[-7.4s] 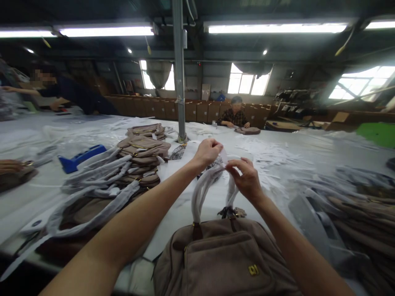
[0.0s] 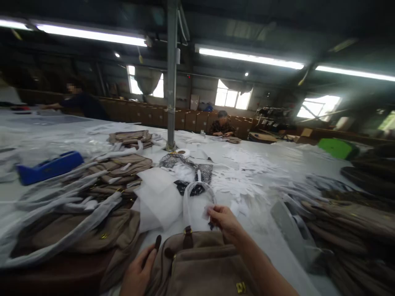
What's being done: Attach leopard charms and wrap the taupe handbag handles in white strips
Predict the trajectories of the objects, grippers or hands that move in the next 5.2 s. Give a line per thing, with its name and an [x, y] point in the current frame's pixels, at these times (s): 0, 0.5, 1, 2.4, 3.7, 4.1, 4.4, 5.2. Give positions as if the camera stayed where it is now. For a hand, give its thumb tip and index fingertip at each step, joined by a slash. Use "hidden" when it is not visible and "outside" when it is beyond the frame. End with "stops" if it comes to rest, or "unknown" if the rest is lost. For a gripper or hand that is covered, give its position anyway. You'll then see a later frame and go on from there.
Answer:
taupe handbag: [201, 267] [211, 262] [209, 264] [208, 265] [216, 262] [216, 261] [215, 263] hidden
small white wrapping strip: [207, 213] [161, 231] [154, 243] [147, 253] [153, 251] [157, 243] [159, 241] hidden
left hand: [157, 250]/[159, 245] [153, 253]/[157, 256] [151, 253]/[156, 257] [149, 256]/[149, 263] [157, 256]/[157, 249] [155, 252]/[159, 255] [159, 249]/[161, 254] unknown
right hand: [207, 209]/[207, 213] [161, 225]/[168, 229] [152, 234]/[155, 239] [150, 250]/[147, 248] [150, 242]/[156, 246] [153, 239]/[156, 245] [156, 239]/[155, 246] [316, 235]/[319, 244]

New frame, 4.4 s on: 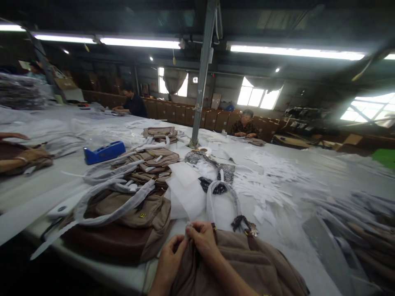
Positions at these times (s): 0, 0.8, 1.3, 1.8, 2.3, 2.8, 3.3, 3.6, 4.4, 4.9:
taupe handbag: [238, 266] hidden hidden [238, 282] [235, 280] [232, 277] [233, 274] [235, 273] hidden hidden
small white wrapping strip: [188, 230] hidden hidden [185, 230] [185, 233] [183, 233] [186, 232] [185, 235] [180, 233] hidden
right hand: [185, 228]/[184, 234] [371, 268]/[375, 280] outside outside [187, 241]/[185, 246] [186, 238]/[185, 241] [187, 237]/[190, 236] [188, 237]/[191, 242] [183, 243]/[185, 247] [197, 228]/[192, 230]

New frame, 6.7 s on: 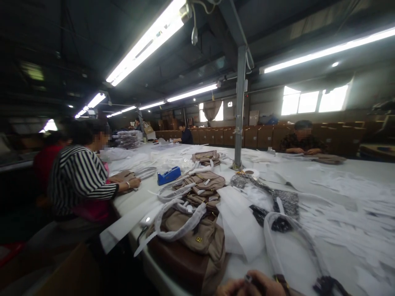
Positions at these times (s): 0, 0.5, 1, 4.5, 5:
small white wrapping strip: hidden hidden [250, 277] [241, 278] [241, 278]

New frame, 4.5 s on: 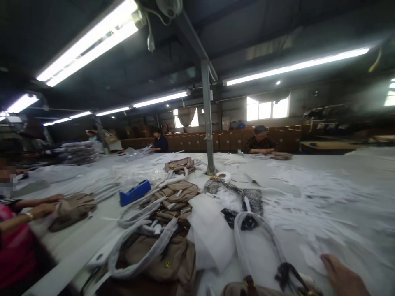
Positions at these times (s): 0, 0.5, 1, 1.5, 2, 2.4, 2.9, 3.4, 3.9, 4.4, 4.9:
small white wrapping strip: hidden hidden [341, 270] [272, 284] [254, 279] [250, 278] [251, 282] [251, 283] [249, 277] [248, 292] outside

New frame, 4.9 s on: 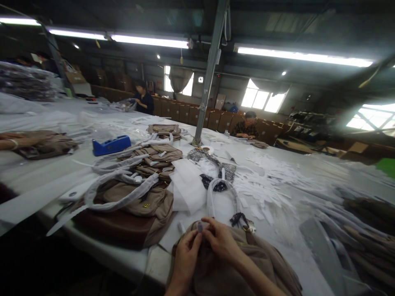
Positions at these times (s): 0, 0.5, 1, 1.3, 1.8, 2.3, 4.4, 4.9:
left hand: [200, 235]/[200, 228] [201, 234]/[202, 238] [203, 235]/[203, 237] [202, 235]/[203, 233] [203, 236]/[204, 234] [202, 241]/[205, 239] unknown
right hand: [205, 231]/[201, 221] [201, 233]/[197, 229] [203, 231]/[204, 237] [205, 233]/[203, 237] [206, 231]/[204, 236] [207, 232]/[206, 237] [368, 269]/[369, 279] outside

